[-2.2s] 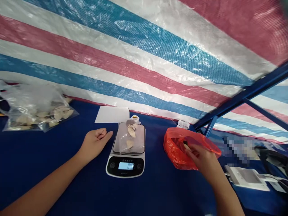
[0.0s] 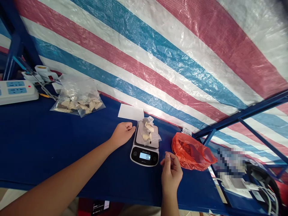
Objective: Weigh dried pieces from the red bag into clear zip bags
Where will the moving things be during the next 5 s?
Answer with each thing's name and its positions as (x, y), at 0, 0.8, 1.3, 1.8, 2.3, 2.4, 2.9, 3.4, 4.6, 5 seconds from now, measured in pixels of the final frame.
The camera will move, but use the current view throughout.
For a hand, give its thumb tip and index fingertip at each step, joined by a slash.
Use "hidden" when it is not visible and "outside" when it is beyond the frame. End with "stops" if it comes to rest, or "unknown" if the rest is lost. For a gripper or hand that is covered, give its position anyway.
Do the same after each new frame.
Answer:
clear zip bag of dried pieces: (148, 132) (158, 133) (154, 130) (153, 135) (153, 135) (153, 135) (153, 136) (149, 132) (152, 128) (65, 105)
left hand: (135, 127)/(125, 130) (134, 127)/(125, 130) (133, 126)/(125, 129) (131, 122)/(123, 127) stops
right hand: (167, 154)/(165, 152) (179, 123)/(172, 126) (173, 117)/(169, 117) (178, 151)/(175, 159) (171, 153)/(168, 157) (171, 153)/(168, 156) (167, 140)/(165, 141) (163, 121)/(160, 124) (164, 118)/(160, 120) (170, 134)/(171, 131)

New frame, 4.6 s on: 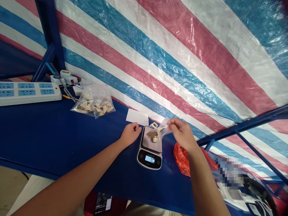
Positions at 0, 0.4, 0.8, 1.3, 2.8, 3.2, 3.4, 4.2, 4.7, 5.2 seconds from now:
clear zip bag of dried pieces: (158, 133) (84, 106) stops
red plastic bag: (189, 160) (189, 160) (189, 160) (189, 160) (189, 160) (195, 159) (199, 162) (196, 170) (193, 171) (195, 173)
left hand: (140, 129)/(134, 131) (140, 128)/(133, 131) (140, 125)/(137, 125) (136, 121)/(133, 119) (138, 126)/(138, 126) (140, 128)/(139, 128) (140, 127)/(138, 127) (141, 128)/(139, 128) (140, 131)/(140, 132) (140, 127)/(139, 127)
right hand: (171, 125)/(167, 126) (173, 139)/(174, 138) (172, 158)/(170, 163) (172, 159)/(170, 162) (158, 115)/(154, 113) (189, 162)/(187, 160) (182, 170)/(183, 162) (175, 164)/(176, 158) (170, 170)/(170, 166) (172, 173)/(170, 170)

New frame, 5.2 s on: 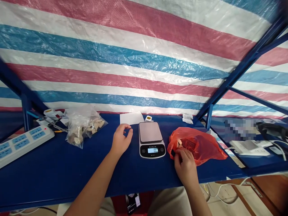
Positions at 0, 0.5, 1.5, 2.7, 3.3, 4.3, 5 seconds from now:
clear zip bag of dried pieces: (76, 132) (73, 126) (93, 125) (203, 162) (207, 171) (213, 154) (198, 146)
clear zip bag of dried pieces: hidden hidden hidden (201, 161) (204, 169) (208, 150) (196, 146)
red plastic bag: (196, 145) (196, 146) (197, 145) (219, 156) (219, 156) (191, 141) (189, 146)
left hand: (130, 128)/(130, 128) (90, 128)/(64, 120) (96, 115)/(86, 115) (202, 138)/(190, 145) (219, 157)/(199, 156) (173, 154)/(178, 154) (172, 144)/(174, 146)
right hand: (178, 153)/(175, 152) (175, 154)/(174, 152) (178, 154)/(175, 152) (205, 179)/(209, 157) (215, 172)/(208, 159) (206, 162)/(225, 158) (201, 151)/(198, 140)

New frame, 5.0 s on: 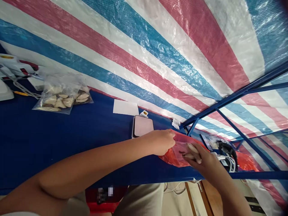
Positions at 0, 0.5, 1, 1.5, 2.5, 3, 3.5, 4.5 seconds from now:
clear zip bag of dried pieces: (185, 151) (182, 147) (183, 144) (184, 143) (183, 139) (184, 140) (182, 142) (184, 144)
clear zip bag of dried pieces: (184, 151) (181, 147) (182, 144) (183, 143) (183, 139) (183, 140) (182, 142) (183, 144)
right hand: (188, 156)/(187, 146) (183, 146)/(179, 138) (185, 142)/(184, 139) (187, 139)/(187, 136) (187, 141)/(186, 138) (174, 142)/(177, 137) (180, 140)/(178, 142) (185, 144)/(185, 144)

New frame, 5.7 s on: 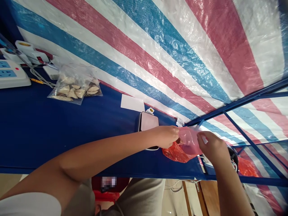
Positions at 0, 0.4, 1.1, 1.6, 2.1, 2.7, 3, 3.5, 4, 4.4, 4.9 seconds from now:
clear zip bag of dried pieces: (189, 140) (190, 141) (189, 137) (194, 138) (187, 141) (198, 145) (207, 144) (166, 152) (154, 154) (152, 156) (129, 124)
clear zip bag of dried pieces: (189, 140) (190, 140) (191, 136) (197, 134) (112, 113) (115, 115) (132, 129) stops
red plastic bag: (181, 148) (182, 147) (183, 145) (193, 149) stops
left hand: (173, 141)/(171, 143) (172, 140)/(171, 141) (173, 143)/(173, 143) (190, 127)/(182, 122) (102, 112)/(92, 98) (106, 112)/(99, 99) (139, 122)/(132, 112) (155, 137)/(149, 136) (139, 134)/(135, 140) (137, 135)/(133, 140) (108, 109)/(103, 114)
right hand: (199, 136)/(197, 135) (201, 137)/(200, 138) (205, 136)/(198, 133) (218, 141)/(216, 139) (188, 131)/(187, 133) (203, 131)/(205, 136) (220, 140)/(211, 142) (177, 140)/(172, 144) (163, 147)/(157, 149) (164, 145)/(155, 148) (167, 148)/(160, 149)

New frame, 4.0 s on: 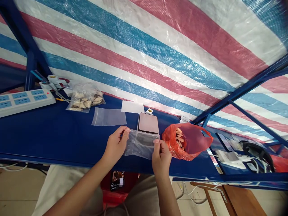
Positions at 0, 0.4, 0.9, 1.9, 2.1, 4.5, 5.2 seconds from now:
clear zip bag of dried pieces: (141, 144) (138, 145) (118, 120) (119, 117) (122, 121) (125, 119) (125, 119)
clear zip bag of dried pieces: (109, 117) (109, 117) (109, 117) (119, 120) stops
clear zip bag of dried pieces: (81, 99) (81, 99) (81, 99) (81, 99) (81, 99) (111, 92) (224, 166)
left hand: (131, 129)/(130, 136) (129, 131)/(128, 136) (106, 112)/(103, 117) (113, 114)/(109, 106) (113, 119)/(112, 112) (115, 85)/(109, 84) (192, 134)/(186, 129)
right hand: (156, 140)/(153, 145) (157, 139)/(151, 143) (162, 143)/(158, 145) (164, 149)/(160, 153) (164, 150)/(160, 153) (159, 151)/(157, 153) (211, 161)/(214, 158)

